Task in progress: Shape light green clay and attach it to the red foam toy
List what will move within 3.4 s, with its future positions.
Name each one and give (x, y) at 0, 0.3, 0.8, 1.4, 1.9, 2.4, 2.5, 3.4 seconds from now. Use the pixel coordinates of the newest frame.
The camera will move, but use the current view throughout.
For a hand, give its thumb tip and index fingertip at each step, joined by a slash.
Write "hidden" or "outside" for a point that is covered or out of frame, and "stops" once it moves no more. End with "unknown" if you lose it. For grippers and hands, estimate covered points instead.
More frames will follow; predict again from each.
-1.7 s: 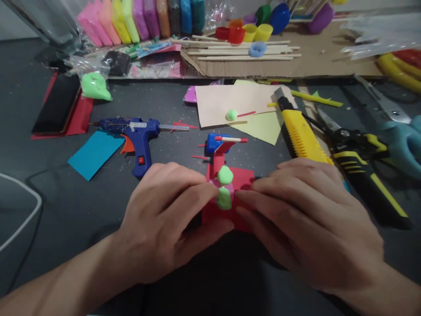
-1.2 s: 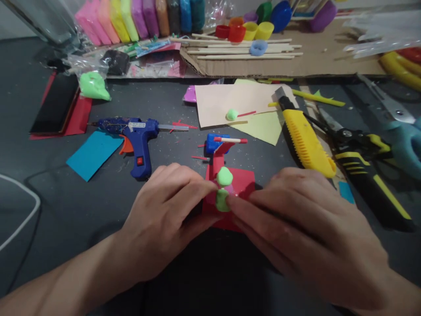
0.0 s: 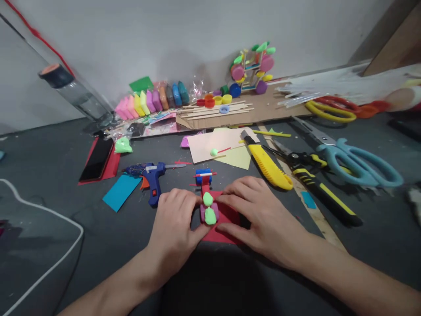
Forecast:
red foam toy with bottle-cap wheels and green clay: (207, 196) (201, 198) (198, 202) (203, 199) (206, 200) (206, 201) (205, 201) (205, 191)
left hand: (210, 215)/(202, 209) (211, 223)/(205, 217) (185, 204)/(189, 177) (184, 201)/(189, 179) (189, 203)/(191, 181) (190, 204)/(191, 182) (189, 203)/(191, 182) (211, 241)/(211, 236)
right hand: (216, 220)/(215, 205) (224, 206)/(216, 202) (211, 228)/(214, 203) (221, 212)/(216, 197) (224, 207)/(220, 196) (223, 206)/(220, 199) (222, 207)/(219, 197) (221, 201)/(221, 175)

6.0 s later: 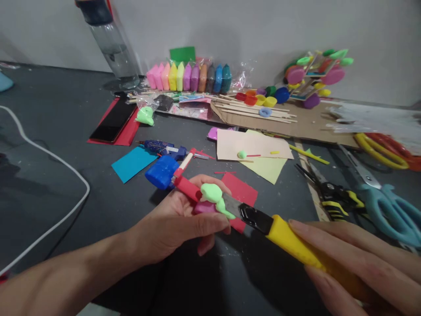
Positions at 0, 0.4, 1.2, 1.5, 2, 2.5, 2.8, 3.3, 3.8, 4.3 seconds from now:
red foam toy with bottle-cap wheels and green clay: (192, 190) (191, 186) (189, 191) (189, 191) (192, 194) (196, 198) (191, 200) (188, 202) (195, 219) (194, 225)
yellow utility knife: hidden (313, 208) (302, 198) stops
red square foam sheet: (237, 195) (237, 195) (235, 200) (270, 185) (278, 235) (282, 272) (259, 277) (252, 282) (264, 297) (273, 303)
left hand: (238, 219)/(228, 198) (235, 208)/(226, 193) (235, 210)/(224, 194) (232, 213)/(223, 196) (235, 217)/(225, 188) (246, 244)/(231, 198) (242, 238)/(228, 206) (230, 225)/(224, 210) (238, 259)/(237, 227) (245, 264)/(240, 235)

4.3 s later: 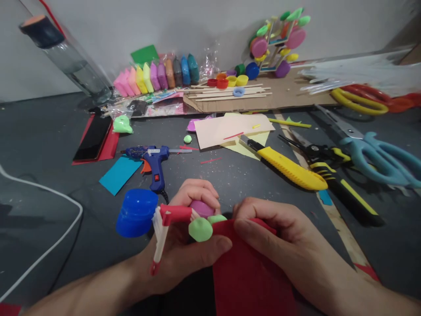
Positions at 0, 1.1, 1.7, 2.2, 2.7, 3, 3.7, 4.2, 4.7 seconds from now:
red foam toy with bottle-cap wheels and green clay: (175, 217) (184, 223) (182, 218) (183, 202) (199, 212) (199, 212) (198, 213) (199, 212) (206, 206)
red square foam sheet: (250, 270) (251, 278) (259, 277) (257, 206) (248, 188) stops
left hand: (229, 242)/(220, 215) (237, 251)/(229, 221) (234, 260)/(224, 215) (219, 220)/(215, 193) (244, 238)/(231, 243) (246, 240)/(234, 246) (244, 245)/(244, 215) (242, 245)/(240, 237) (234, 235)/(271, 250)
right hand: (235, 219)/(253, 250) (219, 222)/(248, 249) (230, 223)/(259, 252) (251, 173)/(248, 173) (239, 218)/(229, 202) (241, 216)/(231, 210) (237, 218)/(229, 204) (240, 219)/(231, 203) (245, 214)/(235, 199)

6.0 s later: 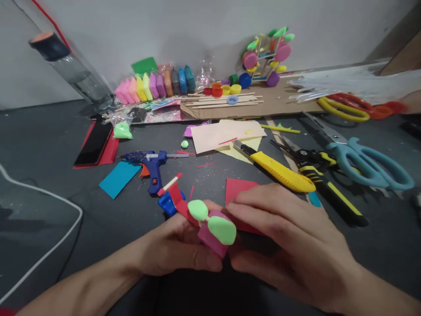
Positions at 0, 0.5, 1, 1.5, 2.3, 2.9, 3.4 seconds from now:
red foam toy with bottle-cap wheels and green clay: (196, 218) (193, 220) (191, 223) (194, 226) (196, 222) (195, 238) (189, 226)
left hand: (227, 268)/(236, 239) (226, 245)/(238, 216) (223, 242)/(232, 208) (229, 252)/(240, 222) (231, 247)/(237, 223) (222, 236)/(221, 222) (223, 234)/(218, 223)
right hand: (233, 252)/(224, 212) (237, 253)/(219, 227) (231, 249)/(225, 227) (231, 256)/(222, 230) (233, 247)/(224, 222) (231, 226)/(221, 213) (228, 235)/(228, 203)

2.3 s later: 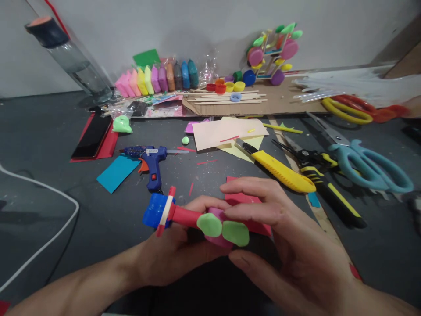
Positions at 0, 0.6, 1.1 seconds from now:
red foam toy with bottle-cap wheels and green clay: (196, 219) (195, 235) (188, 223)
left hand: (231, 245)/(238, 222) (221, 234)/(221, 220) (223, 232)/(218, 221)
right hand: (233, 245)/(225, 220) (232, 224)/(222, 211) (229, 233)/(230, 200)

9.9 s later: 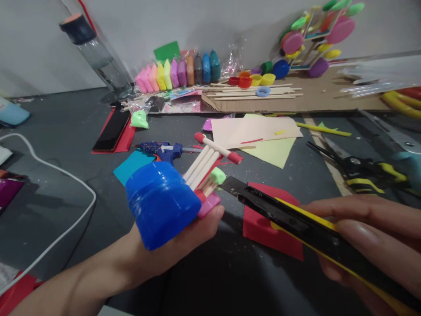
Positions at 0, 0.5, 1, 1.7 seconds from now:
red foam toy with bottle-cap wheels and green clay: (186, 187) (186, 186) (175, 200) (213, 236)
left hand: (211, 203)/(201, 215) (211, 201)/(199, 215) (226, 221)/(223, 185) (258, 275)/(270, 231)

